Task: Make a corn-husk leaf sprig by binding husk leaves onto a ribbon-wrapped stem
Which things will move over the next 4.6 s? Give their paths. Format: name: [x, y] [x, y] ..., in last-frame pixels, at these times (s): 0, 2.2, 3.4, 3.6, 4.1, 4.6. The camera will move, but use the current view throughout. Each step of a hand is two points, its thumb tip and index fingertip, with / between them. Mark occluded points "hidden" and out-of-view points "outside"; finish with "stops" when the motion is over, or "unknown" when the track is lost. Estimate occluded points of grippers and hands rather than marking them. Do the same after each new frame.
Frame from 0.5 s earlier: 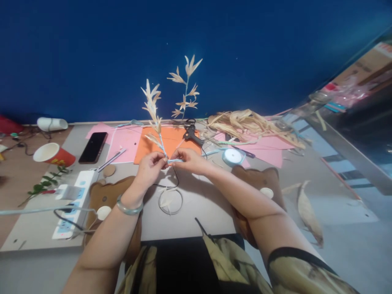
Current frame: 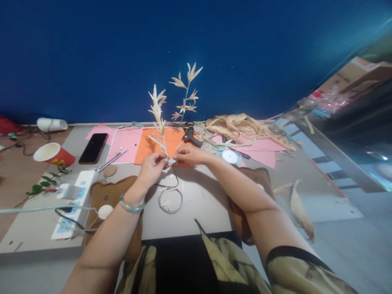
corn-husk leaf sprig with blue-wrapped stem: [160, 123] [149, 127] [143, 128] [144, 128] [145, 128] [142, 129]
light blue ribbon strip: [173, 161] [185, 159] stops
small dark thread snips: [244, 155] [247, 150] [175, 164] stops
right hand: [173, 158]/[179, 163] [250, 154]/[249, 150] [180, 161]/[179, 172] [178, 163]/[178, 170] stops

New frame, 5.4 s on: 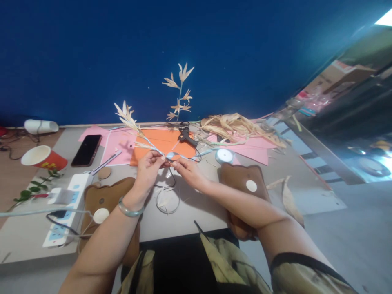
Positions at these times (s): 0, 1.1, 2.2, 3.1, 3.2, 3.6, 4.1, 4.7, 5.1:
corn-husk leaf sprig with blue-wrapped stem: [136, 130] [140, 128] [147, 130] [152, 130] stops
left hand: [168, 156]/[163, 156] [168, 156]/[164, 157] [170, 158]/[166, 158] [171, 160]/[166, 159] stops

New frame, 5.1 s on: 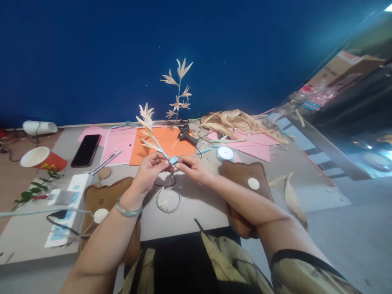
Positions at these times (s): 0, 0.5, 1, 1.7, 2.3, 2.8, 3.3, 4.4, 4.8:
corn-husk leaf sprig with blue-wrapped stem: [151, 131] [147, 131] [146, 126] [153, 129] [153, 130] [144, 132] [143, 131] [125, 125] [125, 126]
light blue ribbon strip: [175, 159] [175, 158] [175, 158] [176, 159] [180, 168] [179, 162] [207, 150] [207, 146] [207, 146]
small dark thread snips: hidden hidden hidden hidden [183, 156] [180, 161] [213, 145] [209, 153] [209, 153]
left hand: [171, 161]/[167, 161] [168, 159]/[163, 158] [168, 159]/[164, 157] [171, 161]/[168, 159] [171, 160]/[167, 158] [165, 155]/[160, 154] stops
right hand: [175, 165]/[178, 169] [180, 166]/[186, 173] [178, 164]/[184, 171] [176, 166]/[179, 170] [184, 158]/[186, 164] [187, 165]/[187, 165] [216, 145]/[219, 140] [163, 159]/[166, 160] [167, 156]/[169, 160]

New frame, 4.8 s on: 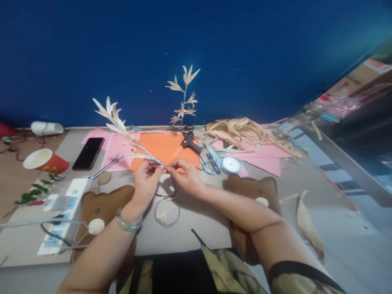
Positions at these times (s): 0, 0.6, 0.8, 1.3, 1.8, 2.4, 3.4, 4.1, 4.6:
corn-husk leaf sprig with blue-wrapped stem: [125, 134] [133, 132] [133, 132] [146, 135] [167, 122] [167, 133] [173, 126] [173, 115] [146, 86]
left hand: [164, 165]/[159, 164] [166, 168]/[159, 163] [167, 168]/[159, 163] [168, 168]/[160, 159] [172, 173]/[163, 164] [176, 172]/[167, 168] [175, 171]/[172, 173] [170, 167]/[169, 169] [155, 164]/[156, 163]
right hand: [167, 167]/[169, 171] [169, 169]/[170, 173] [168, 171]/[169, 174] [169, 168]/[171, 167] [168, 168]/[173, 170] [169, 167]/[174, 170] [171, 165]/[176, 167] [176, 157]/[175, 165] [118, 164]/[117, 161]

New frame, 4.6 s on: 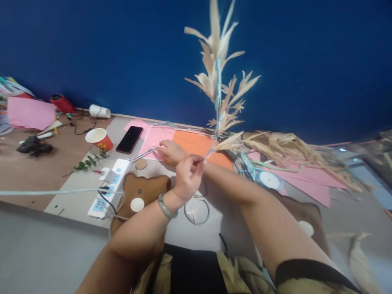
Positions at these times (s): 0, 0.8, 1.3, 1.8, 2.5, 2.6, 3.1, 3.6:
corn-husk leaf sprig with blue-wrapped stem: [218, 86] [226, 87] [234, 88] [248, 88] [257, 89] [264, 88] [273, 90] [274, 91]
slim white pen: [143, 154] [155, 148] [161, 149] [166, 151] [169, 153] [170, 154] [169, 153] [176, 150]
left hand: [205, 161]/[204, 161] [203, 160]/[204, 160] [207, 164]/[208, 164] [209, 166]/[210, 167] [211, 169]/[212, 168] [212, 170]/[212, 168] stops
right hand: [158, 154]/[156, 152] [162, 150]/[162, 156] unknown

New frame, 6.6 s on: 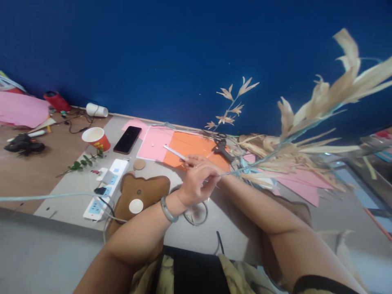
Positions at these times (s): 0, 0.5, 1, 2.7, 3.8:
corn-husk leaf sprig with blue-wrapped stem: [312, 121] [317, 121] [325, 123] [227, 107] [213, 108]
left hand: [218, 178]/[220, 178] [219, 178]/[219, 178] [218, 177]/[219, 178] [209, 169]/[205, 167] [204, 162]/[200, 162]
right hand: [184, 158]/[184, 165] [189, 165]/[184, 163] [188, 162]/[188, 166] unknown

